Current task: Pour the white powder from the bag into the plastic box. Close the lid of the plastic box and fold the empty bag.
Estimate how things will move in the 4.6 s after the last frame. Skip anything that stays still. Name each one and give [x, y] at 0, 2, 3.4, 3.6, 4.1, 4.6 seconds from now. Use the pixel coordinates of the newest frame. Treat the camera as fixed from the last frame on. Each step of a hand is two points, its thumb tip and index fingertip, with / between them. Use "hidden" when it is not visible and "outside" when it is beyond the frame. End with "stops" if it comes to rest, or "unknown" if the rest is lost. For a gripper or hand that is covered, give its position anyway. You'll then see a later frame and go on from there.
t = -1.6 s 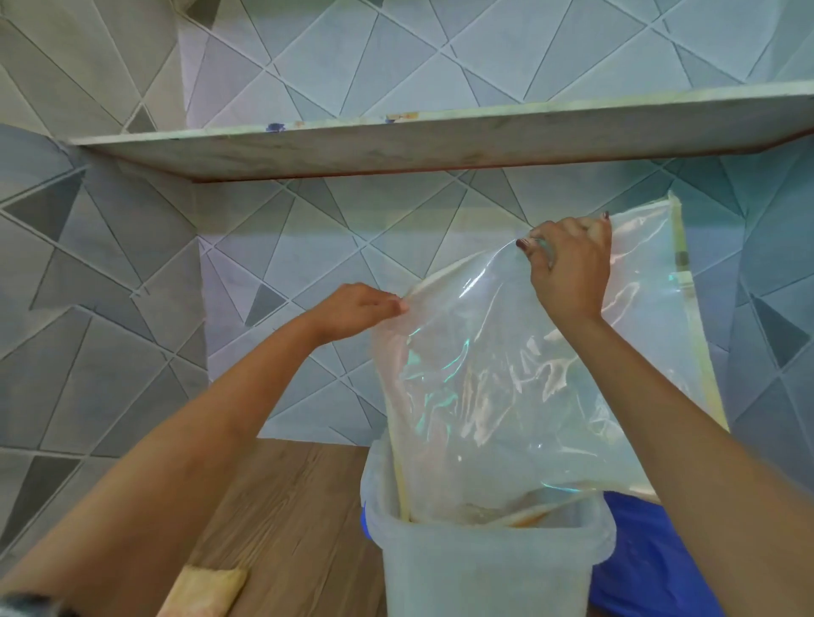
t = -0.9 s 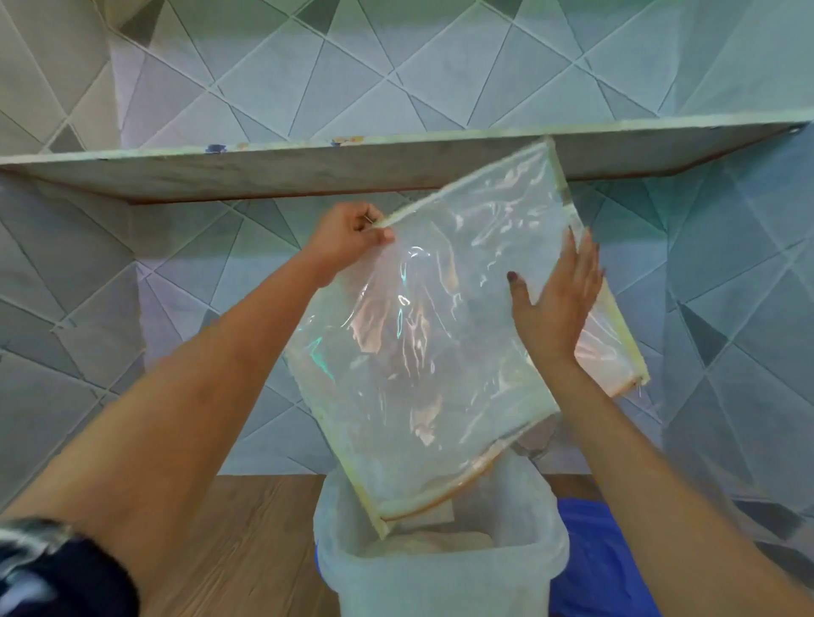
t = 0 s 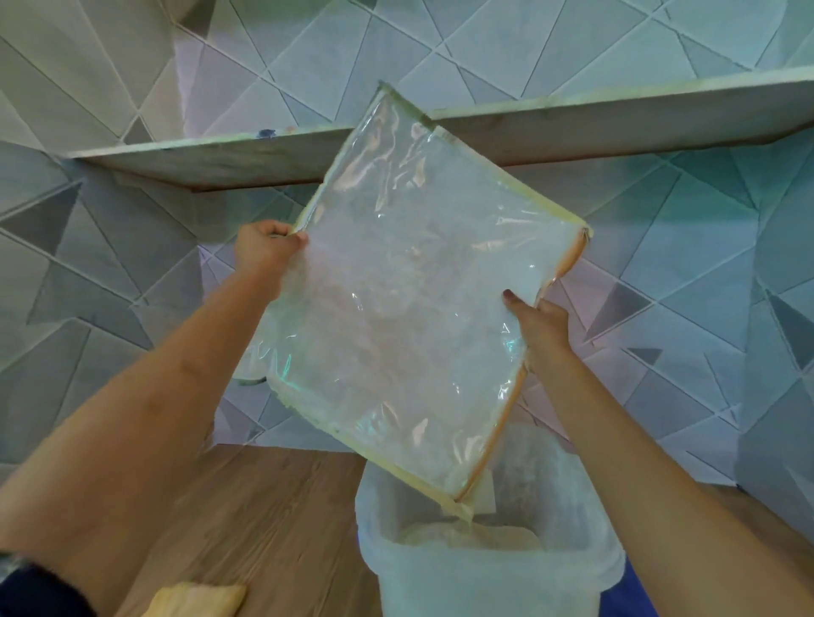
plastic bag with printed picture: [413, 305] [284, 543] [256, 524] stops
blue plastic lid: [630, 598] [630, 598] [630, 598] [630, 598] [669, 578] [721, 526]
left hand: [303, 235]/[294, 238] [211, 511]/[204, 515] outside outside [598, 556]/[570, 556] [678, 527]/[657, 525]
right hand: [498, 292]/[505, 315] [345, 497]/[372, 491] outside outside outside outside

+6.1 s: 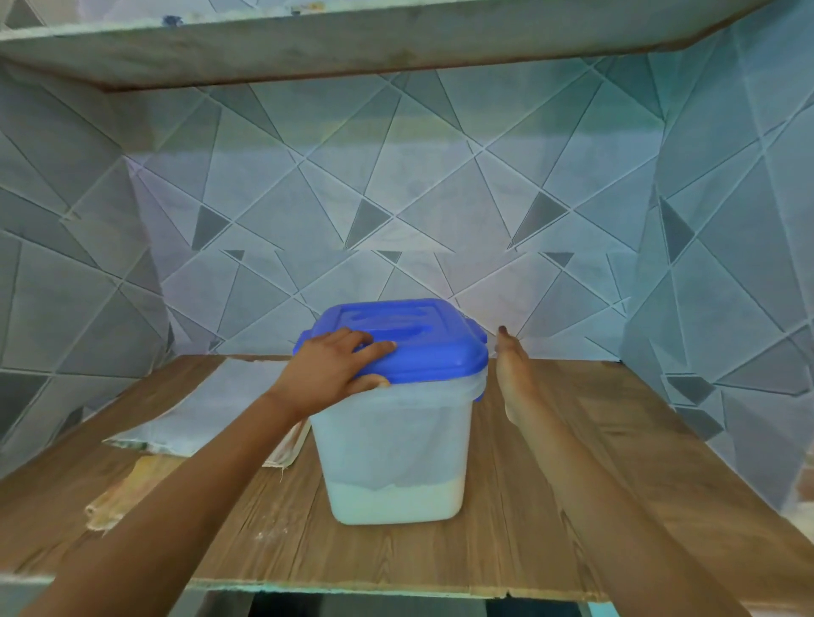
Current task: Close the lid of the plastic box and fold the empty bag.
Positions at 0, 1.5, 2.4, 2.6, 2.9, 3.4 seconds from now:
blue plastic lid: [397, 333] [396, 348] [397, 351] [389, 349] [389, 343] [394, 309]
translucent plastic box: [397, 439] [397, 439] [397, 439] [397, 439] [390, 440] [393, 385]
left hand: [387, 371]/[389, 341] [323, 329]/[315, 370] [335, 328]/[317, 331] [346, 359]/[336, 337] [332, 356]/[340, 347] [343, 313]/[352, 310]
right hand: [504, 331]/[495, 337] [437, 326]/[478, 334] [439, 324]/[467, 326] [409, 357]/[424, 334] [420, 356]/[425, 343] [409, 318]/[416, 311]

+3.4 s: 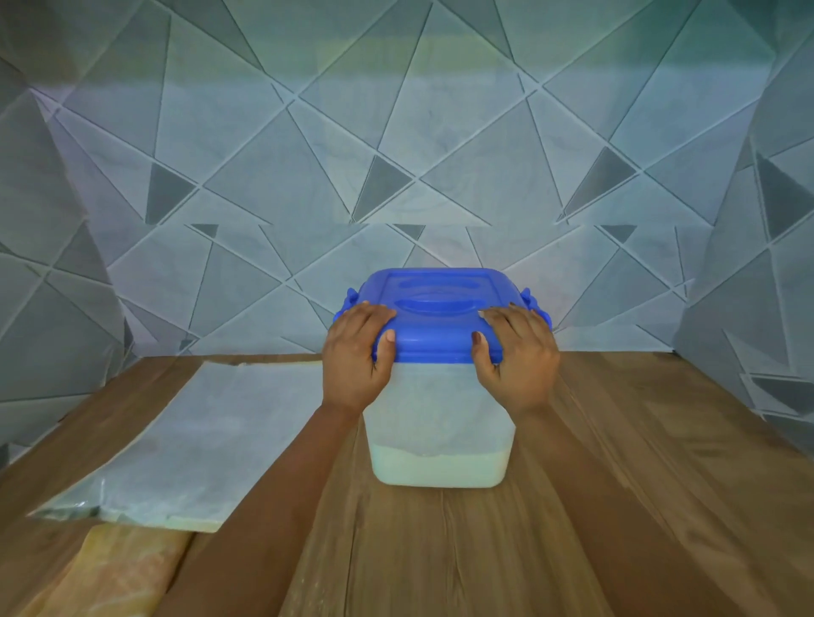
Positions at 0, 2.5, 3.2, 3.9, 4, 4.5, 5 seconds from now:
plastic bag with printed picture: [210, 445] [211, 444] [186, 393] [179, 440] [176, 434] [124, 339] [138, 354]
blue plastic lid: [439, 308] [457, 273] stops
translucent plastic box: [440, 410] [453, 354] stops
left hand: [384, 324]/[390, 316] [134, 413]/[136, 409] [86, 421]/[89, 410] [184, 388]/[189, 385] [183, 390]/[178, 389] [111, 298]/[95, 305] [98, 342]/[92, 346]
right hand: [479, 329]/[483, 316] [302, 404]/[313, 398] [293, 367]/[289, 357] [282, 343]/[266, 343] [278, 339]/[264, 337] [244, 310]/[261, 335] [235, 343]/[235, 333]

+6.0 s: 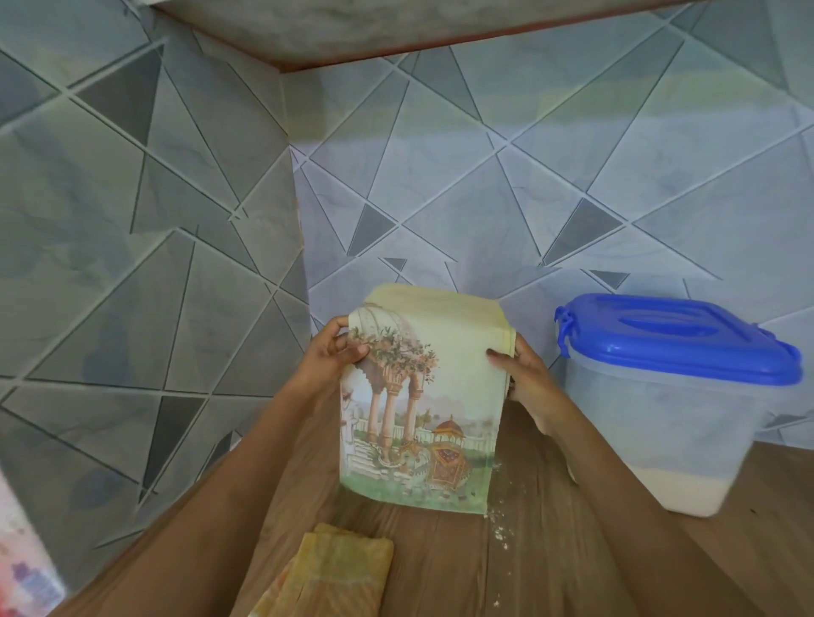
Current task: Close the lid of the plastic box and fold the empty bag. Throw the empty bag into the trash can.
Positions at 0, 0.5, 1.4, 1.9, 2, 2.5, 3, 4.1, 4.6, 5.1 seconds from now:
plastic bag with printed picture: [424, 397] [428, 347] [449, 436] [437, 442] [443, 451] [435, 472] [234, 590] outside outside outside
left hand: [364, 352]/[365, 332] [356, 340]/[367, 332] [366, 366]/[384, 380] [390, 421]/[387, 413] [396, 427]/[393, 417] [387, 452]/[385, 442] [120, 616]/[139, 579] outside outside unknown
right hand: [485, 353]/[487, 327] [486, 345]/[486, 319] [500, 357]/[489, 355] [501, 394]/[487, 419] [498, 423]/[493, 430] [497, 449]/[498, 449] [300, 551]/[295, 552] outside outside outside

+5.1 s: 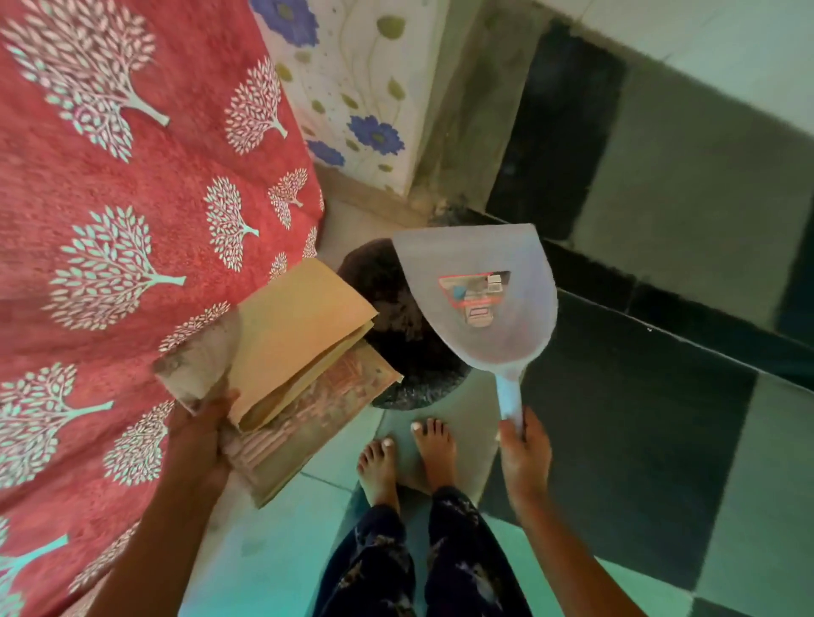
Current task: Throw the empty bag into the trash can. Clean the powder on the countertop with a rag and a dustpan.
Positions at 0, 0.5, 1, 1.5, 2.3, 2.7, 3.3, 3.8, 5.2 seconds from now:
plastic bag with printed picture: [345, 346] [392, 323] [402, 326] [397, 318] stops
grey plastic dustpan: [481, 303] [490, 282] [542, 257] outside outside outside outside outside outside
right hand: [501, 420]/[501, 429] [523, 359]/[520, 377] [553, 372]/[548, 362] unknown

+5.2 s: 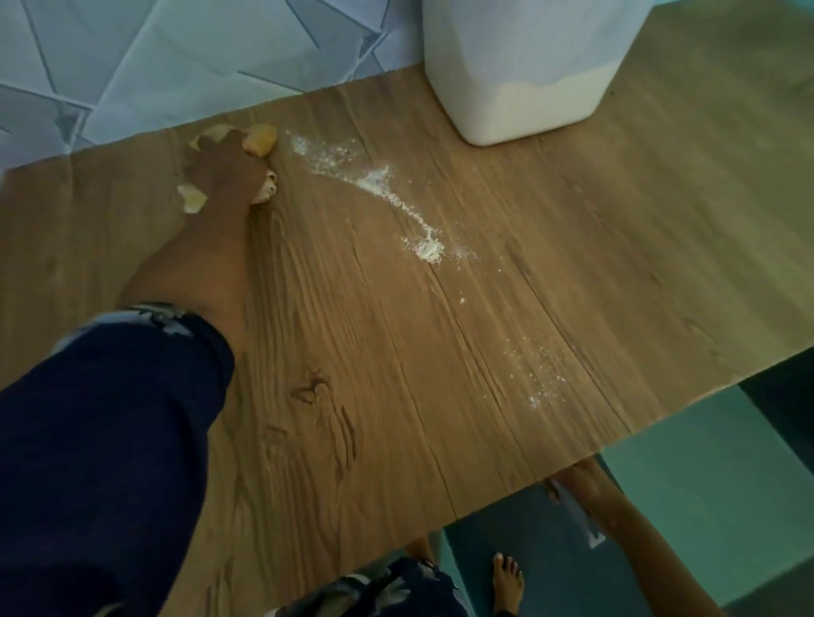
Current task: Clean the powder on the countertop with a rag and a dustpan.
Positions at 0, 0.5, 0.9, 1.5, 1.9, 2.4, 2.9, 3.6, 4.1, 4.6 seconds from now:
yellow rag: [233, 165] [349, 184] [375, 163] [410, 136] [456, 206] [423, 218] [337, 216] [475, 317] [387, 321] [610, 473]
grey plastic dustpan: [582, 519] [590, 522] [598, 527] [606, 526] [596, 497] [586, 452] [574, 454] [564, 460] [585, 480] [644, 522]
left hand: [256, 159]/[234, 146] [344, 182]/[354, 154] unknown
right hand: [533, 470]/[529, 468] [544, 468]/[545, 475] [552, 471]/[553, 479] [565, 474]/[559, 466] [564, 474]/[560, 458] [588, 489]/[582, 481] [605, 518]/[597, 508] [606, 539]/[598, 529] [636, 574]/[632, 561] outside/[667, 613]

